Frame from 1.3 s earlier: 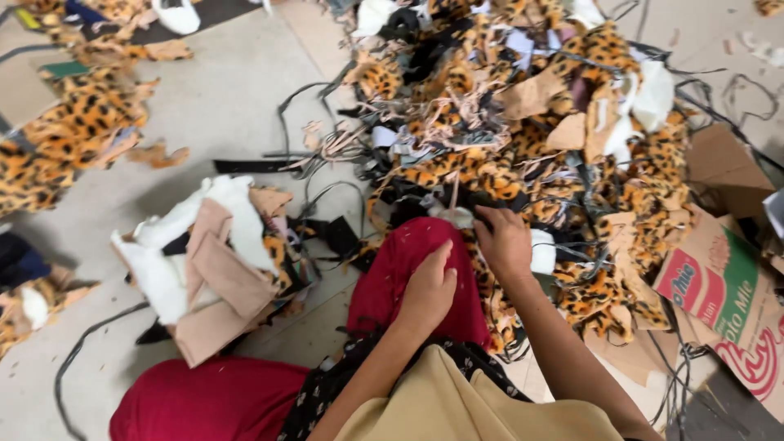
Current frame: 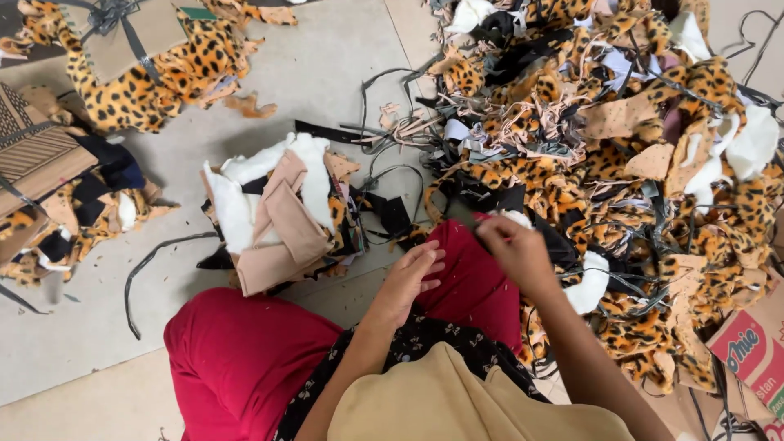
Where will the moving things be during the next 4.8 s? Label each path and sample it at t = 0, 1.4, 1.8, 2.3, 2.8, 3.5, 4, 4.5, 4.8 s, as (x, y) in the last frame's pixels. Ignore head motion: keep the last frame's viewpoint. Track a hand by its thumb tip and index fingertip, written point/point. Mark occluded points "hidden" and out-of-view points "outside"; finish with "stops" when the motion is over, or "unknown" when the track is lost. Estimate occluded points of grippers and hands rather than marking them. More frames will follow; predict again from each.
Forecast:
dark olive fabric strip: (466, 218) (286, 203) stops
black fabric piece: hidden hidden hidden hidden (534, 237) (491, 242) (476, 255) (373, 233) (294, 255)
left hand: (432, 254)/(436, 243) (294, 289)/(298, 277) (294, 282)/(302, 269) (346, 251)/(354, 253) (451, 264)/(462, 252) (436, 257)/(423, 222) (447, 277)/(444, 235) (330, 289)/(338, 275) (223, 277)/(221, 250)
right hand: (477, 236)/(477, 234) (274, 144)/(280, 150) (259, 157)/(257, 124) (332, 222)/(329, 195) (536, 220)/(544, 216) (506, 220)/(495, 215) (475, 208)/(465, 207) (383, 196)/(381, 197) (284, 218)/(285, 219)

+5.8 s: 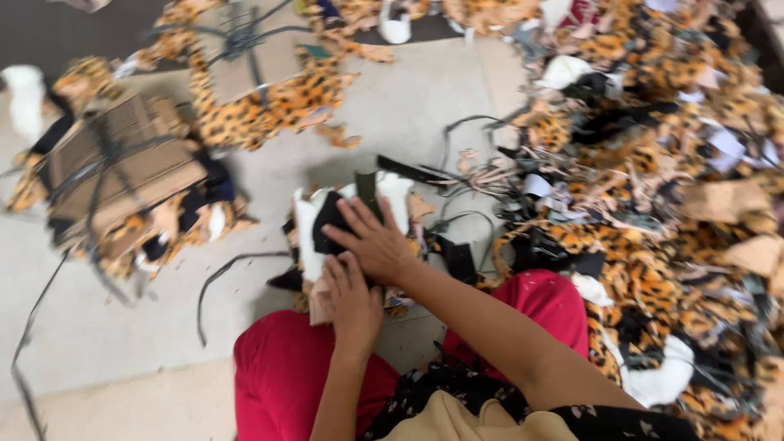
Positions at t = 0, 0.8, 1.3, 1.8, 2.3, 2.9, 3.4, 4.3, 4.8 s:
black fabric piece: (333, 223) (357, 245) stops
leopard print scrap: hidden hidden hidden outside (598, 328) (432, 313) (354, 233) (360, 205) (373, 208)
left hand: (376, 290)/(347, 253) (566, 351)/(561, 308) (553, 341)/(553, 302) (638, 318)/(631, 282) (594, 315)/(591, 296) (419, 333)/(417, 309) (328, 264)/(322, 248) (355, 236)/(329, 209) (371, 254)/(338, 236)
right hand: (338, 255)/(322, 227) (612, 270)/(623, 251) (720, 238)/(724, 225) (771, 273)/(760, 282) (640, 319)/(626, 313) (464, 305)/(462, 301) (383, 218)/(382, 208) (342, 250)/(332, 224) (382, 290)/(360, 257)

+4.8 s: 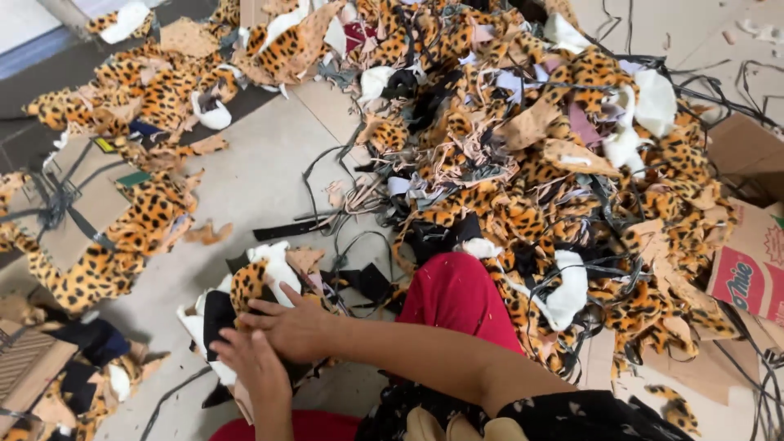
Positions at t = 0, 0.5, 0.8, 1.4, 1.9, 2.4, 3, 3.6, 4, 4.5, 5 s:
leopard print scrap: (249, 287) (235, 297) stops
leopard print scrap: hidden hidden (563, 147) (395, 302) (220, 351) (199, 355) (206, 353) stops
left hand: (254, 334)/(225, 331) (463, 237)/(445, 214) (499, 240)/(480, 216) (382, 329)/(373, 303) (219, 386)/(202, 373) (212, 391)/(187, 381) (274, 376)/(227, 368) (391, 322)/(360, 284) (452, 310)/(435, 276) (423, 295)/(410, 274) (423, 297)/(415, 275)
right hand: (281, 360)/(247, 342) (495, 203)/(500, 179) (536, 180)/(541, 160) (408, 275)/(406, 248) (216, 323)/(193, 314) (188, 318)/(168, 313) (219, 371)/(192, 355) (362, 290)/(347, 271) (438, 236)/(437, 224) (467, 236)/(471, 231) (492, 241)/(498, 241)

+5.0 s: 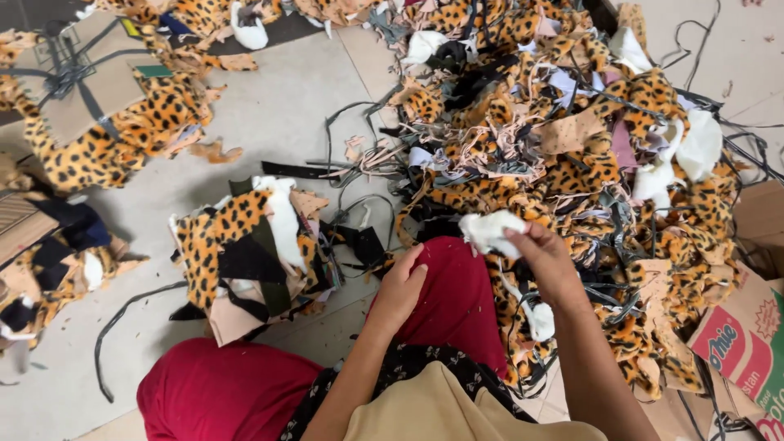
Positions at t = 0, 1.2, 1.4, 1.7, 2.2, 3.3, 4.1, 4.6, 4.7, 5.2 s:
small white fabric scrap: (492, 232) (440, 217) stops
white fleece piece with thin tail: (539, 318) (556, 267) (490, 226) (409, 242) (386, 264) (298, 325) (241, 288) (218, 293) (221, 294) (208, 293)
left hand: (425, 266)/(422, 244) (458, 282)/(459, 260) (404, 279)/(402, 249) (341, 289)/(341, 255) (334, 300)/(336, 266) (268, 335)/(263, 316) (193, 338)/(179, 319) (260, 295)/(232, 276) stops
right hand: (506, 231)/(512, 233) (589, 283)/(590, 280) (503, 245)/(498, 249) (422, 232)/(422, 223) (393, 257)/(389, 219) (336, 321)/(318, 297) (291, 256)/(272, 245) (237, 290)/(213, 265) (235, 292)/(214, 265) (239, 288)/(217, 256)

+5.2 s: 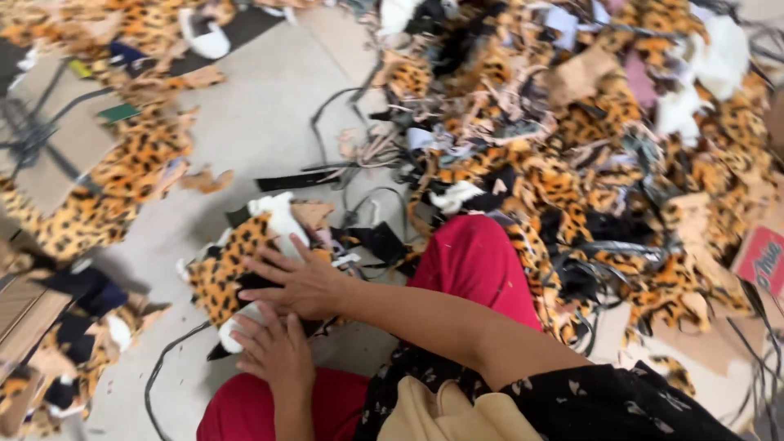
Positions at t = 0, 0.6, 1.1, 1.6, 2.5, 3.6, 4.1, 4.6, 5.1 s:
white fleece piece with thin tail: (243, 326) (274, 302) stops
wide white fleece piece: (723, 55) (723, 55) (723, 55) (595, 119) hidden (440, 237) (430, 271) (476, 231) (415, 347)
pointed white fleece piece: hidden hidden hidden hidden hidden (476, 274) (471, 281) (467, 289) (467, 289)
narrow white fleece strip: hidden hidden hidden hidden hidden hidden hidden (432, 252) (394, 253)
bunch of mixed fabric scraps: hidden hidden (636, 14) (636, 14) (592, 20) (529, 122) (519, 135) stops
left hand: (290, 315)/(258, 304) (557, 234)/(537, 197) (682, 123)/(670, 96) (581, 151)/(580, 154) (511, 171)/(492, 149) (439, 233)/(410, 217) (424, 273)/(399, 239) (411, 301)/(398, 275) (368, 334)/(388, 315)
right hand: (272, 315)/(243, 292) (541, 216)/(544, 176) (662, 108)/(695, 45) (603, 163)/(594, 151) (582, 27)/outside (506, 196)/(508, 162) (440, 313)/(431, 245) (503, 231)/(491, 230) (446, 365)/(415, 372)

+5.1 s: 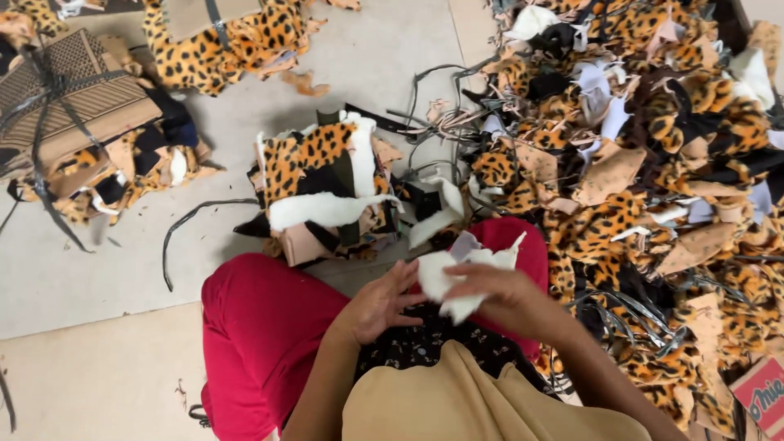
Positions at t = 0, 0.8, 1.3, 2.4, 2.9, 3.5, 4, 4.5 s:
wide white fleece piece: (443, 282) (384, 295) (328, 265) (322, 235) stops
pointed white fleece piece: (496, 258) (496, 258) (496, 258) (486, 273) (489, 274) (466, 299) (416, 283) (327, 202)
left hand: (403, 257)/(416, 260) (369, 291)/(359, 256) (300, 273)/(289, 248) (388, 257)/(379, 228) (416, 274)/(409, 249) (443, 289)/(444, 257) (381, 271)/(387, 250) (283, 212)/(279, 193)
right hand: (466, 305)/(441, 296) (419, 300)/(412, 254) (358, 261)/(364, 215) (466, 257)/(457, 249) (477, 276)/(498, 271) (464, 287)/(448, 283) (425, 288)/(409, 241) (376, 197)/(373, 186)

